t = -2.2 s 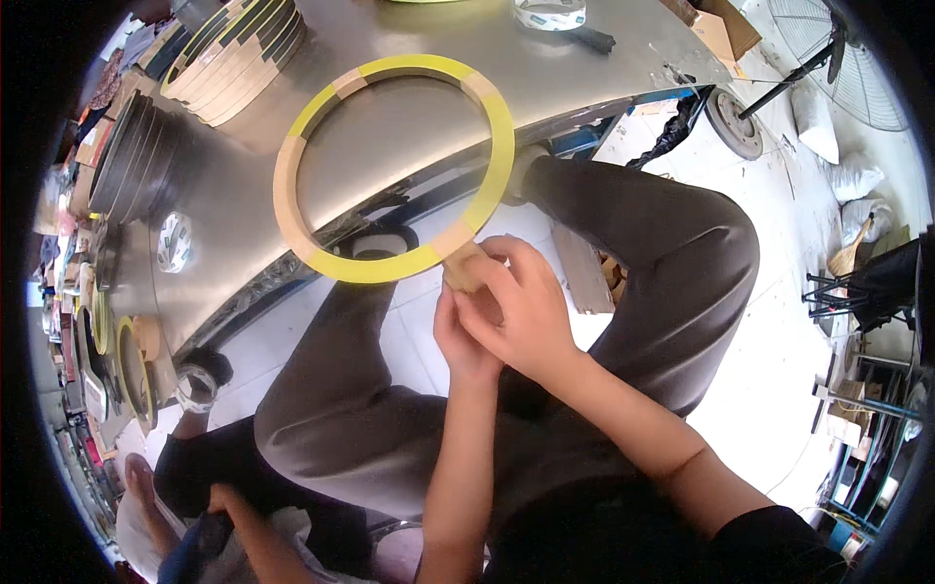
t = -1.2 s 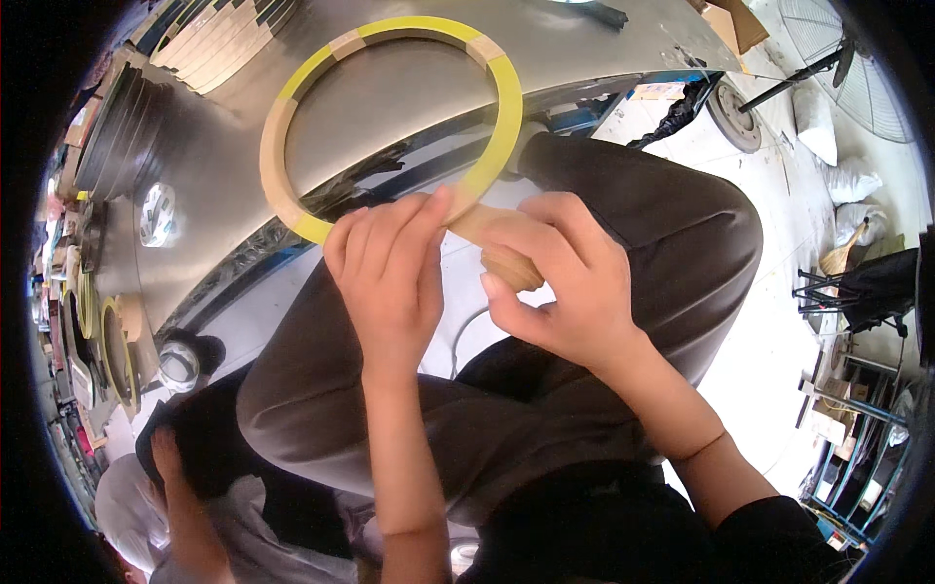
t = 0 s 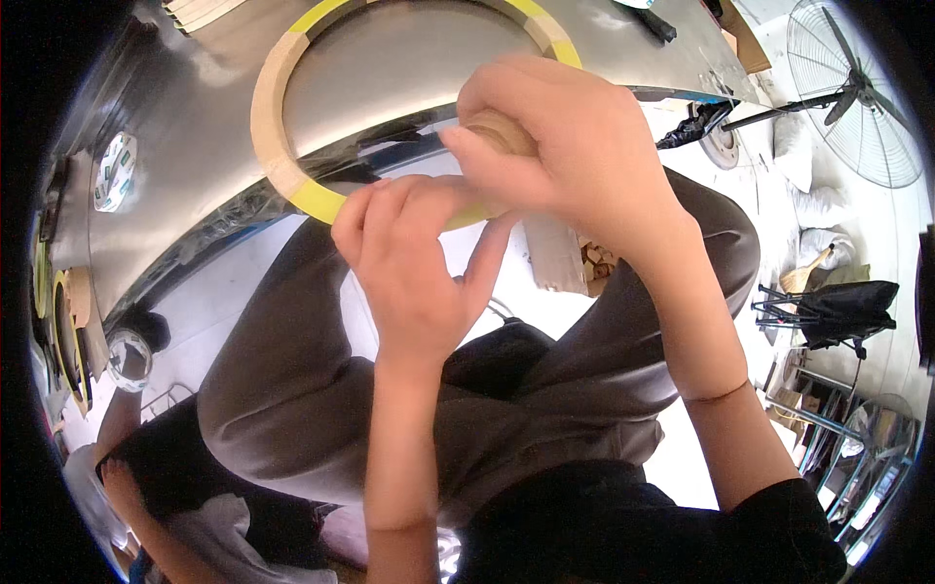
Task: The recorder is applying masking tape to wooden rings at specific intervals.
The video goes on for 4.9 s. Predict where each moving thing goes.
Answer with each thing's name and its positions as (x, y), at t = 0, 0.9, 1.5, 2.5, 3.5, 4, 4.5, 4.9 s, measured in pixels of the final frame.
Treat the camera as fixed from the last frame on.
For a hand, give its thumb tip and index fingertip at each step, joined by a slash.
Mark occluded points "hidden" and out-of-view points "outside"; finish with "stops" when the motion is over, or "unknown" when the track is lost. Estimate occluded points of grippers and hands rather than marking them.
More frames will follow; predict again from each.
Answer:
yellow ring with tan tape bands: (416, 102) (415, 109) (436, 106) (468, 97) (435, 84) (427, 79) (423, 87) (417, 90)
small tan masking tape roll: (500, 137) (450, 155) (502, 218) (520, 236) (664, 71) (704, 27) stops
left hand: (498, 219)/(461, 191) (404, 161)/(446, 121) (428, 248)/(450, 228) (516, 176)/(488, 181) (519, 187)/(491, 192) (520, 171)/(504, 169) (505, 164)/(480, 140) (560, 305)/(542, 304)
right hand: (459, 144)/(496, 117) (517, 84)/(520, 87) (469, 237)/(458, 182) (507, 215)/(486, 220) (681, 74)/(701, 66) (733, 23)/(750, 22) (517, 175)/(514, 198) (512, 177)/(528, 204)

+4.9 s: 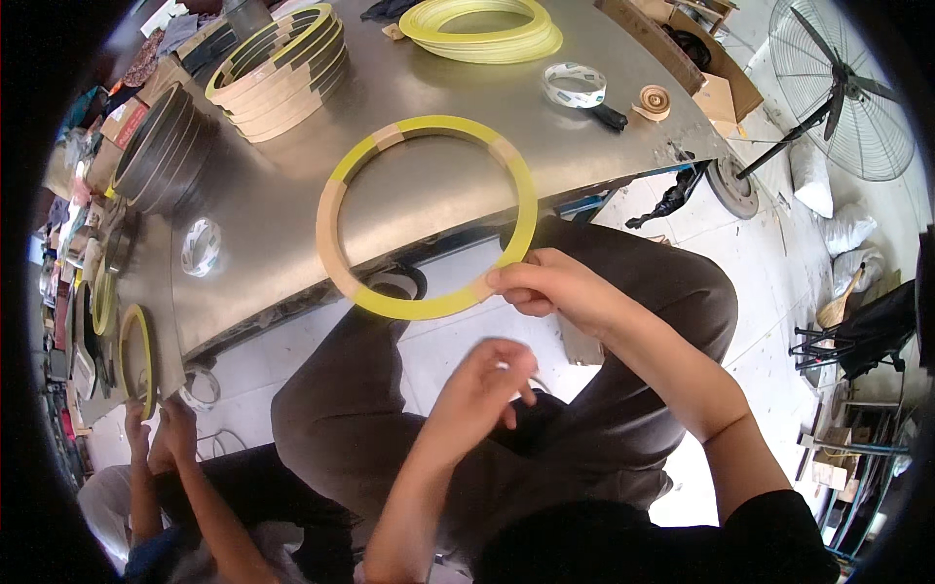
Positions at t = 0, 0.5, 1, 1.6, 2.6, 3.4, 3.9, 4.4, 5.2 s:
clear tape roll with printed core: (574, 85) (574, 85) (583, 79) (514, 364) (520, 366) (526, 341) (517, 327) (511, 322) (506, 326)
left hand: (528, 363)/(523, 365) (486, 283)/(496, 286) (488, 285)/(499, 286) (478, 281)/(489, 284) (472, 288)/(490, 282) (478, 283)/(489, 276) (477, 285)/(483, 277) (463, 282)/(476, 283) (458, 280)/(481, 282)
right hand: (495, 275)/(509, 293) (505, 273)/(529, 298) (583, 110)/(587, 95) (544, 402)/(523, 397) (507, 336)/(501, 329) (523, 328)/(518, 316) (522, 295)/(516, 291) (517, 280)/(515, 273) (499, 266)/(488, 260)

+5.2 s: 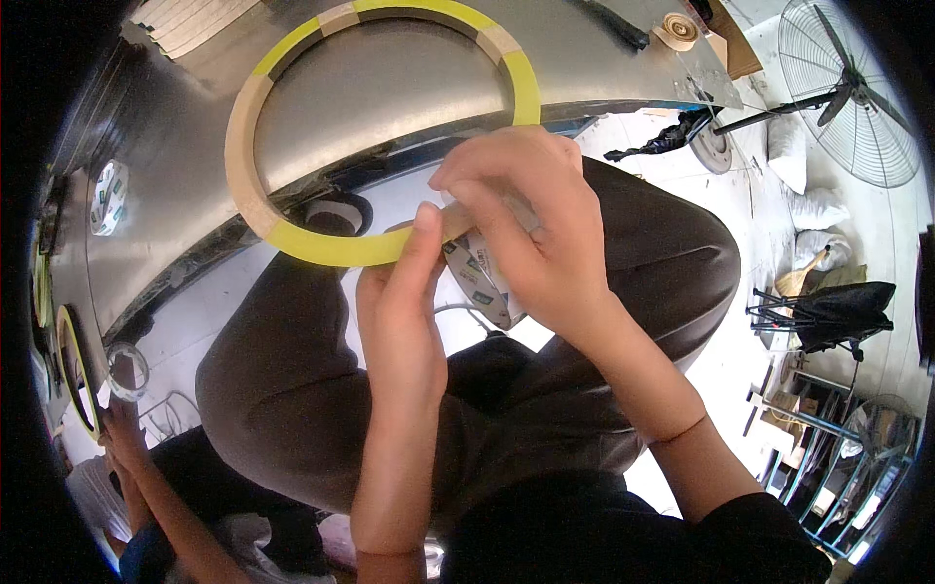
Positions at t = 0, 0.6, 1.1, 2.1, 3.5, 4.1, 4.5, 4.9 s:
yellow ring with tan tape bands: (383, 130) (382, 129) (381, 131) (375, 128) (384, 129) (395, 129) (392, 130) (392, 170)
clear tape roll with printed core: (484, 277) (482, 278) (484, 278) (502, 278) (509, 275) (493, 270) (434, 185) (417, 220)
left hand: (414, 210)/(444, 212) (417, 205)/(449, 211) (419, 208)/(452, 215) (444, 218)/(447, 213) (416, 211)/(424, 206) (424, 210)/(435, 210) (419, 220)/(419, 209) (430, 278)/(419, 261)
right hand: (478, 192)/(462, 181) (467, 180)/(454, 166) (455, 174)/(445, 164) (478, 220)/(463, 197) (513, 229)/(540, 244) (466, 225)/(453, 274) (454, 230)/(436, 235) (457, 281)/(436, 254)

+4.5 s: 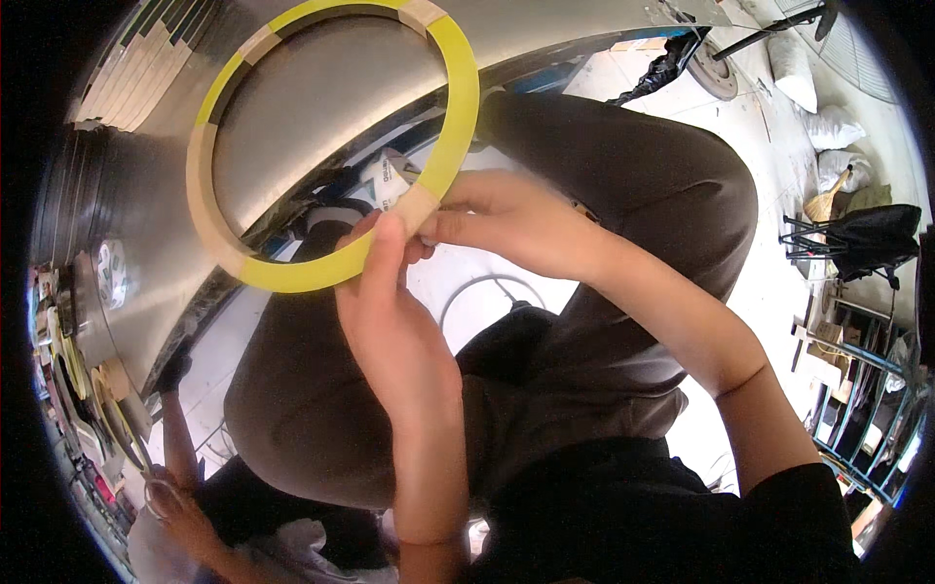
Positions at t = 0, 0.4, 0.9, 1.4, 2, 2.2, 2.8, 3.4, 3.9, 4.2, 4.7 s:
yellow ring with tan tape bands: (333, 142) (345, 181) (349, 190) (342, 184) (332, 186) (334, 184) (347, 184) (351, 201) (351, 195) (331, 179) (305, 136)
clear tape roll with printed core: (394, 182) (389, 221) (396, 205) (373, 206) (334, 253) (371, 288) (477, 280) (521, 318) (522, 317) (472, 310) (387, 237)
left hand: (382, 226)/(386, 211) (404, 283)/(399, 263) (433, 285)/(448, 270) (439, 272)/(450, 259) (444, 270)/(436, 242) (450, 268)/(440, 241) (467, 263)/(449, 232) (484, 272)/(449, 230) (467, 283)/(428, 228) (375, 289)/(396, 237) (315, 245)/(352, 208)
right hand: (423, 225)/(412, 232) (442, 275)/(416, 250) (446, 264)/(412, 216) (291, 110)/(340, 141) (269, 124)/(267, 221) (366, 131)/(364, 304) (396, 246)/(463, 315) (464, 300)/(555, 356) (475, 273)/(539, 357) (429, 268)/(475, 356) (416, 260)/(346, 207)

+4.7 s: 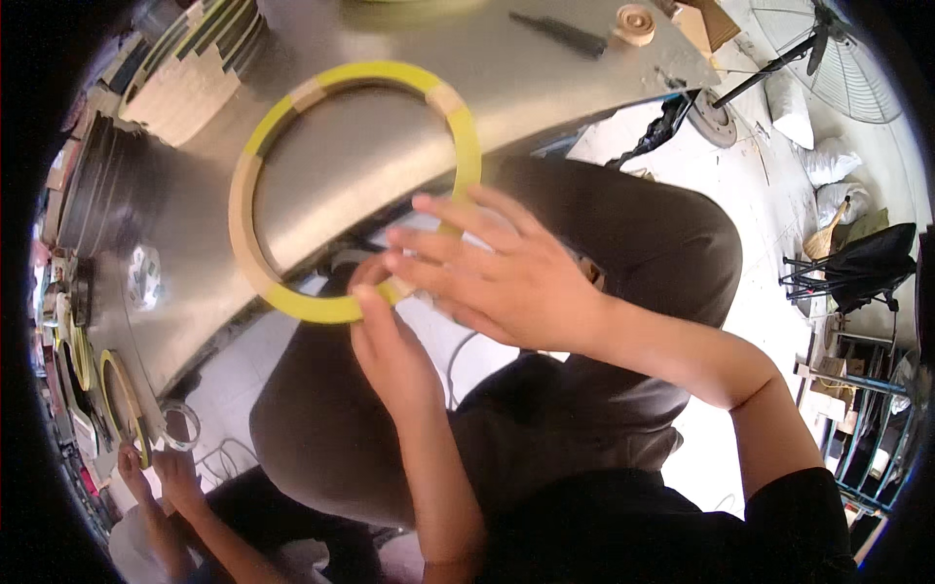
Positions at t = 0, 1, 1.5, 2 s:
clear tape roll with printed core: (421, 285) (439, 281) (428, 272) (422, 279)
black-handled knife: (562, 34) (534, 30) (508, 314) (489, 300)
left hand: (361, 286)/(390, 258) (440, 273)/(401, 236) (430, 275)/(409, 251) (443, 284)/(387, 242)
right hand: (446, 306)/(396, 258) (530, 63)/(531, 36) (488, 301)/(484, 326) (468, 285)/(470, 312)

